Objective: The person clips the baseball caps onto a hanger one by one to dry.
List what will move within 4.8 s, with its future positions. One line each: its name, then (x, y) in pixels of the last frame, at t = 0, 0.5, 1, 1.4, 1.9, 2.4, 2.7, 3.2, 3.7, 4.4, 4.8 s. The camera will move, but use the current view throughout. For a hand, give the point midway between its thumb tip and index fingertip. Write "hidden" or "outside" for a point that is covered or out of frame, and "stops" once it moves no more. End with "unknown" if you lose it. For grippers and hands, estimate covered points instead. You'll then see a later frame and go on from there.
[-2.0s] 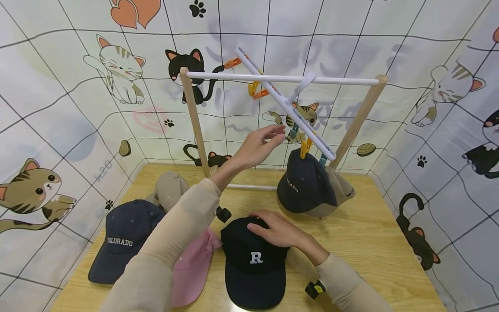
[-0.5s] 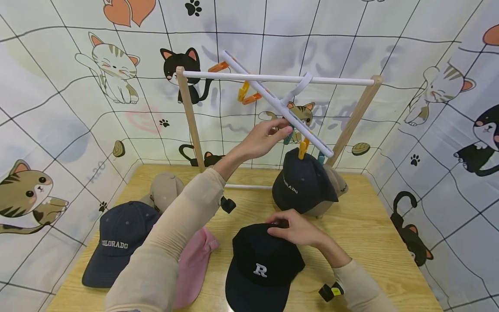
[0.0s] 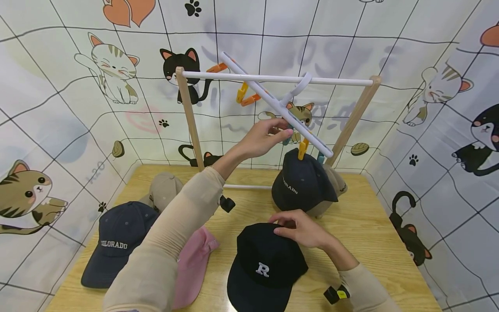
black baseball cap with white R: (264, 268) (265, 267) (274, 246) (282, 228) (280, 211) (283, 195) (281, 195) (280, 191) (280, 190) (283, 190) (284, 191)
right hand: (275, 228) (283, 234) (285, 218) (286, 205) (285, 184) (285, 168) (285, 165) (287, 159) (287, 158) (293, 156) (298, 151)

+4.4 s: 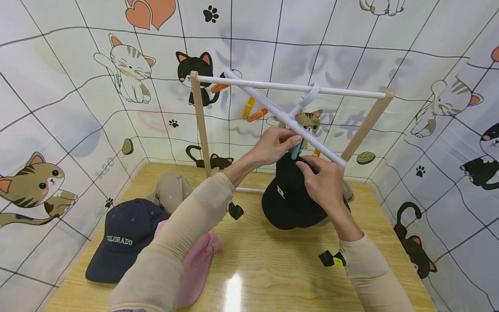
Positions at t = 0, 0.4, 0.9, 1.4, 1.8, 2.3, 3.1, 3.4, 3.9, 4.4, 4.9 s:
black baseball cap with white R: (290, 194) (292, 195) (293, 194) (294, 193) (294, 191) (293, 191) (291, 189) (293, 187) (293, 184) (296, 182) (291, 184)
left hand: (305, 140) (306, 139) (305, 139) (306, 140) (306, 139) (305, 139) (304, 140) (304, 139) (301, 137) (293, 147) (272, 161)
right hand: (302, 160) (307, 156) (306, 155) (306, 154) (305, 155) (305, 155) (309, 157) (312, 159) (315, 161) stops

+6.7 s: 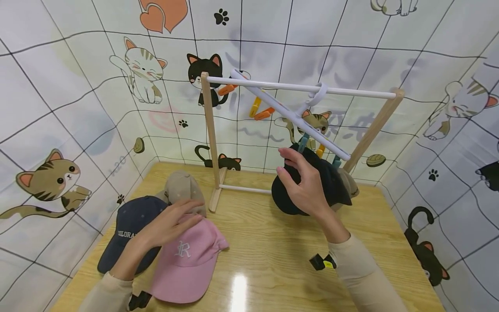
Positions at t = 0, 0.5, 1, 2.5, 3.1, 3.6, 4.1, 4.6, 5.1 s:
pink baseball cap: (188, 258) (188, 258) (188, 258) (194, 255) (195, 251) (198, 253) (201, 257) (208, 252) (237, 239)
left hand: (206, 210) (200, 217) (201, 219) (196, 217) (200, 215) (206, 217) (208, 219) (218, 219) (230, 215)
right hand: (283, 159) (278, 146) (274, 133) (271, 113) (269, 112) (274, 114) (273, 117) (269, 122) (267, 125)

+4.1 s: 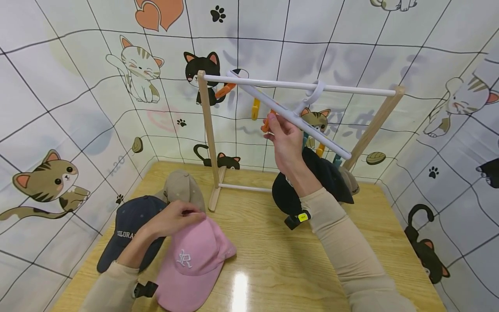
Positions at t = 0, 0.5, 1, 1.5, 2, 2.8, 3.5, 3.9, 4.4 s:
pink baseball cap: (194, 261) (203, 256) (224, 245) (239, 222) (247, 209) (253, 192) (262, 199) (265, 190) (264, 190)
white hanger with colored clips: (291, 116) (287, 119) (285, 121) (284, 121) stops
left hand: (207, 219) (216, 218) (229, 214) (242, 201) (251, 184) (258, 164) (264, 168) (266, 159) (263, 156)
right hand: (271, 116) (267, 121) (265, 124) (267, 125) (267, 125) (266, 130) stops

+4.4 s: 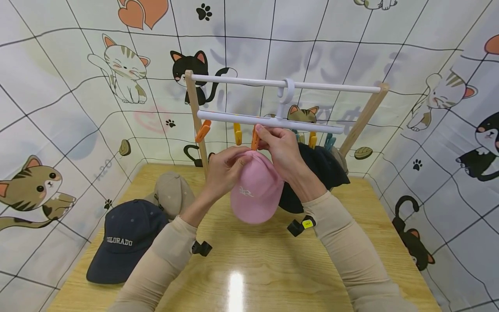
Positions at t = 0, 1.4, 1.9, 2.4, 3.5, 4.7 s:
pink baseball cap: (256, 188) (258, 190) (257, 190) (257, 189) (257, 182) (250, 166)
left hand: (254, 154) (255, 149) (254, 146) (254, 144) (248, 149) (238, 172)

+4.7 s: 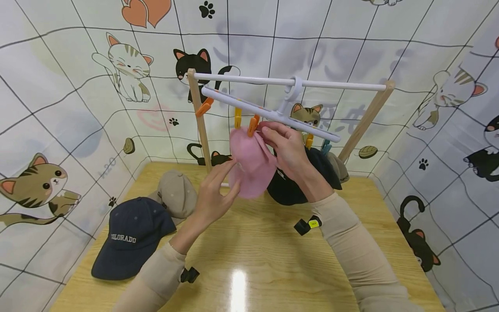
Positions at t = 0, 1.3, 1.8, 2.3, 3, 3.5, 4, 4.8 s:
pink baseball cap: (252, 165) (241, 165) stops
navy Colorado baseball cap: (130, 237) (130, 237) (130, 237) (130, 237) (130, 237) (133, 236) (131, 238) (143, 246)
left hand: (241, 171) (170, 188) (151, 193) (146, 200) (143, 198) (145, 197) (142, 198) (151, 210)
right hand: (265, 127) (270, 133) (253, 139) (241, 133) (236, 122) (235, 118) (234, 114) (231, 111)

